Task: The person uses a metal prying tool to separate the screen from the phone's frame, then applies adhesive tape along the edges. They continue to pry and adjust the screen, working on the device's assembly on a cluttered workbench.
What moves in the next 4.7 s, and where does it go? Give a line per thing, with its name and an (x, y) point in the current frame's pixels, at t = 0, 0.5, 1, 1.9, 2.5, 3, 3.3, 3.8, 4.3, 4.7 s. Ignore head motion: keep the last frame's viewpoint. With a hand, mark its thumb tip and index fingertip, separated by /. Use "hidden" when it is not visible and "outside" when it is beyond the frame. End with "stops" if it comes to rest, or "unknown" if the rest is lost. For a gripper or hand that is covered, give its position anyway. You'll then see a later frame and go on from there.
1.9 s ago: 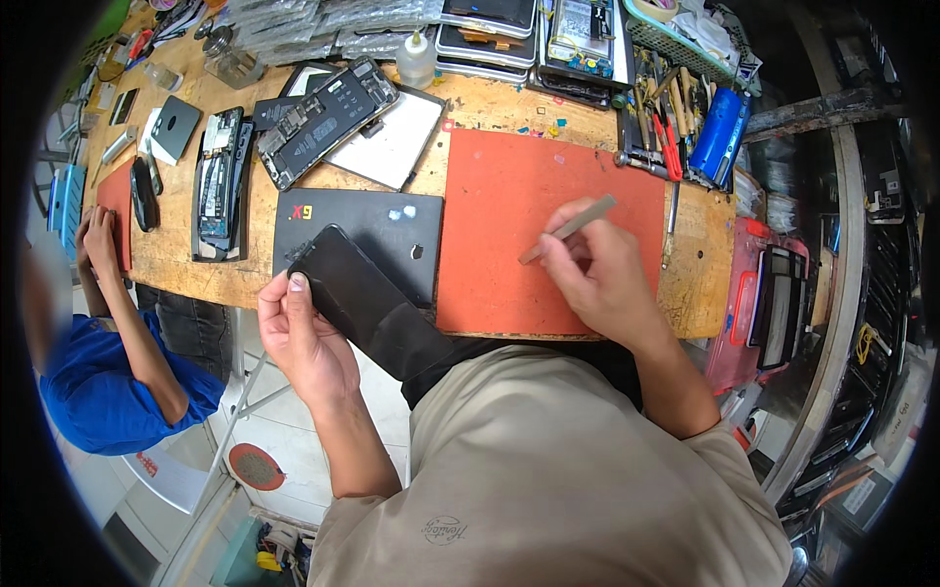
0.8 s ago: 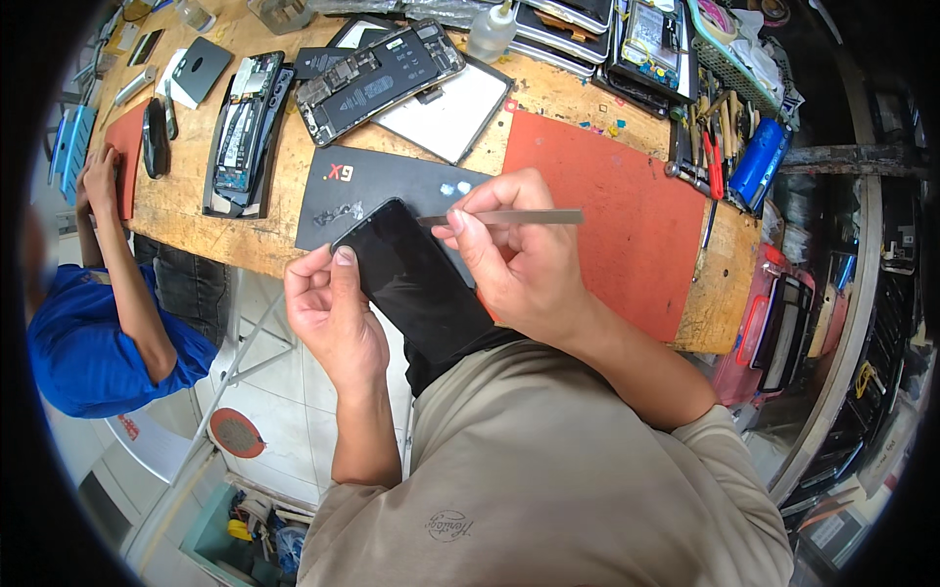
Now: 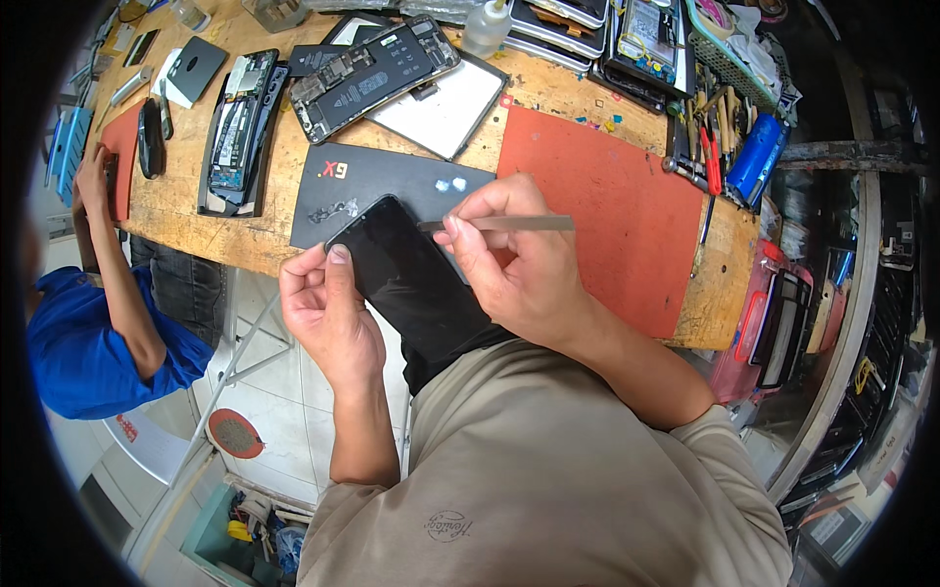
black phone screen: (401, 266) (399, 265) (397, 266) (394, 268) (392, 268) (371, 271) (362, 259) (348, 253) (358, 274) (355, 271)
flat metal prying tool: (496, 223) (500, 238) (512, 264) (533, 309) (544, 333) (608, 296) (539, 336) (572, 239) (538, 206) (526, 238)
left hand: (333, 256)/(318, 249) (330, 256)/(317, 249) (325, 258)/(318, 252) (324, 258)/(311, 250) (322, 257)/(309, 250) (284, 259)/(274, 245) (272, 256)/(263, 245) (270, 267)/(245, 261) (285, 289)/(282, 266) (288, 294)/(283, 284)
right hand: (446, 229)/(458, 216) (455, 244)/(468, 232) (470, 264)/(481, 257) (495, 304)/(510, 300) (508, 327)/(524, 322) (566, 286)/(565, 275) (541, 317)/(529, 302) (526, 245)/(527, 238) (497, 211)/(498, 208) (476, 245)/(480, 240)

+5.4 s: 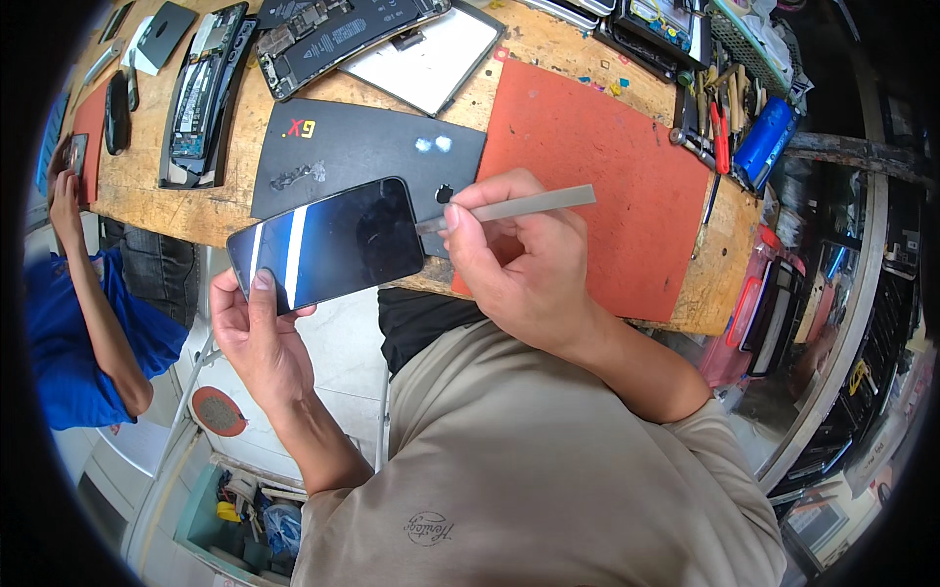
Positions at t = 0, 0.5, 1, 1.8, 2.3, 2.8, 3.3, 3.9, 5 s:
flat metal prying tool: (505, 208) (502, 192) (532, 180) (504, 212) (497, 217) (495, 223) (494, 232) (496, 237) (500, 267)
right hand: (450, 215)/(452, 206) (443, 207)/(450, 197) (466, 184)/(468, 177) (450, 209)/(443, 191) (452, 206)/(437, 184) (447, 213)/(440, 196) (444, 217)/(439, 197) (448, 223)/(440, 204) (457, 246)/(444, 233)

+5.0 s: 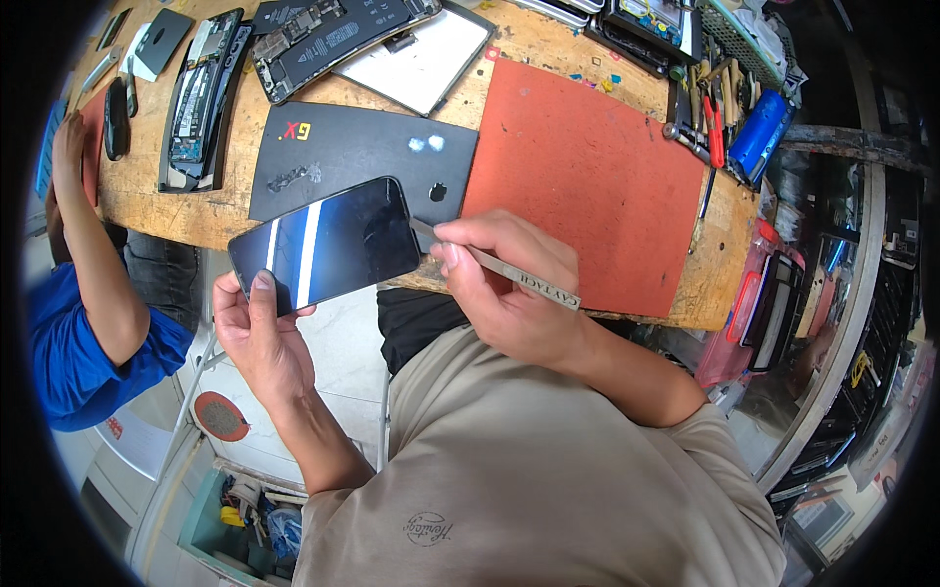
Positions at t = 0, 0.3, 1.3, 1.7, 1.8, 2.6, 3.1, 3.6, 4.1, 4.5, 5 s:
black phone screen: (326, 245) (324, 245) (312, 229) (312, 228) (312, 228) (312, 229) (313, 228) (313, 228) (424, 179) (599, 177) (587, 158)
flat metal prying tool: (495, 264) (499, 282) (499, 248) (495, 255) (495, 254) (491, 266) (492, 256) (491, 231) (663, 139) (677, 137) (677, 137)
left hand: (252, 274)/(250, 275) (256, 277)/(251, 276) (246, 277)/(242, 273) (246, 278)/(239, 275) (246, 278)/(239, 275) (244, 277)/(241, 275) (245, 276)/(242, 275) (245, 277)/(241, 272) (308, 209)/(296, 168) (575, 172)/(561, 130) (570, 156)/(554, 113)
right hand: (452, 244)/(439, 232) (457, 264)/(446, 247) (454, 236)/(446, 221) (449, 249)/(440, 231) (449, 248)/(440, 230) (447, 253)/(437, 239) (447, 248)/(438, 228) (446, 218)/(436, 193) (674, 134)/(673, 93) (734, 184)/(736, 168) (715, 167)/(716, 150)

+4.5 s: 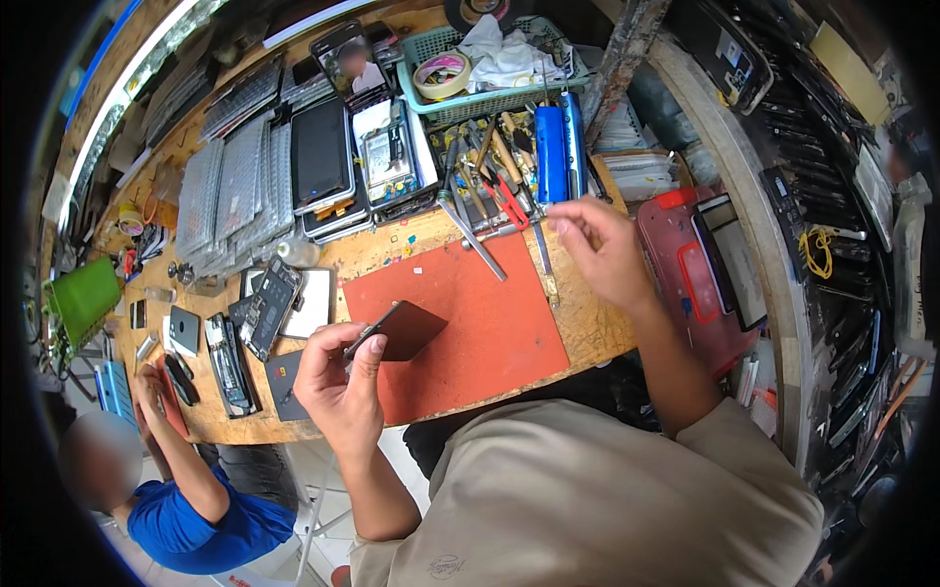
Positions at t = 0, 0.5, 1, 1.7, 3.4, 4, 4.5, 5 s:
black phone screen: (398, 330) (395, 320) (406, 340) (405, 372) (445, 338) stops
small razor blade: hidden hidden hidden hidden (451, 392) (521, 275) (501, 284) (500, 284)
left hand: (379, 339)/(357, 325) (382, 328)/(358, 313) (401, 352)/(396, 360) (385, 369)/(363, 342) (452, 389)/(440, 386) (461, 401)/(447, 377) (534, 372)/(494, 313) (469, 416)/(468, 396)
right hand: (560, 219)/(550, 206) (542, 217)/(534, 204) (511, 193)/(514, 180) (474, 150)/(469, 146) (465, 393)/(462, 389) (532, 280)/(528, 271) (514, 291)/(515, 278) (516, 285)/(508, 283)

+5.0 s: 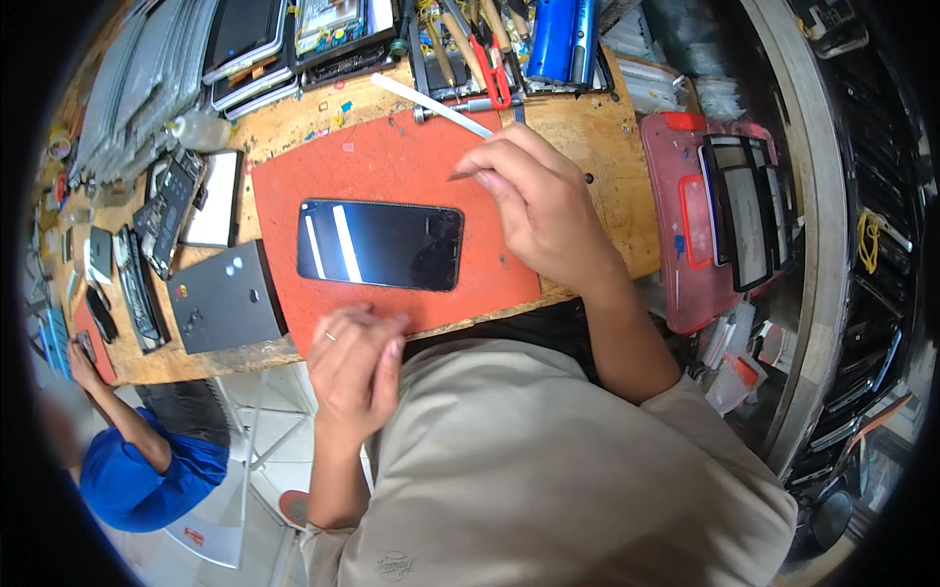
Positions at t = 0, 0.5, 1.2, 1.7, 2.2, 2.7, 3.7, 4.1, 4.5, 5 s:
small razor blade: (461, 175) (413, 202) (445, 168) (411, 220) (404, 227) (406, 231) (399, 226) (396, 227) (402, 223) (490, 183)
left hand: (405, 351)/(404, 324) (414, 295)/(410, 266) (408, 291)/(404, 188) (413, 287)/(382, 202) (415, 279)/(369, 194) (406, 279)/(382, 204) (407, 280)/(379, 185) (411, 281)/(363, 176) (415, 283)/(366, 175) (477, 291)/(436, 201)
right hand: (482, 178)/(472, 174) (426, 187)/(415, 192) (464, 154)/(453, 152) (431, 206)/(412, 208) (407, 213)/(388, 223) (419, 221)/(400, 227) (419, 214)/(397, 221) (414, 211)/(391, 220) (417, 203)/(398, 210) (507, 174)/(502, 169)

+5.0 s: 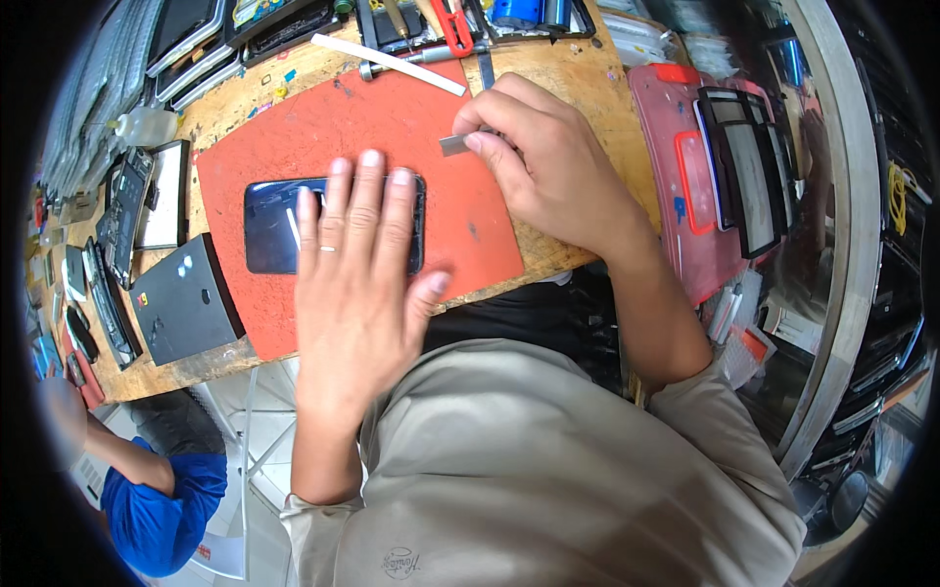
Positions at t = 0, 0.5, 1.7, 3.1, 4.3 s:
small razor blade: (457, 144) (377, 190) (396, 206) (423, 178) (412, 183)
left hand: (449, 270)/(395, 170) (376, 292)/(359, 251) (402, 293)/(361, 246) (407, 283)/(368, 240) (404, 286)/(365, 242)
right hand: (476, 133)/(469, 126) (393, 163)/(387, 168) (423, 191)/(413, 188) (447, 172)/(443, 165) (441, 189)/(434, 183)

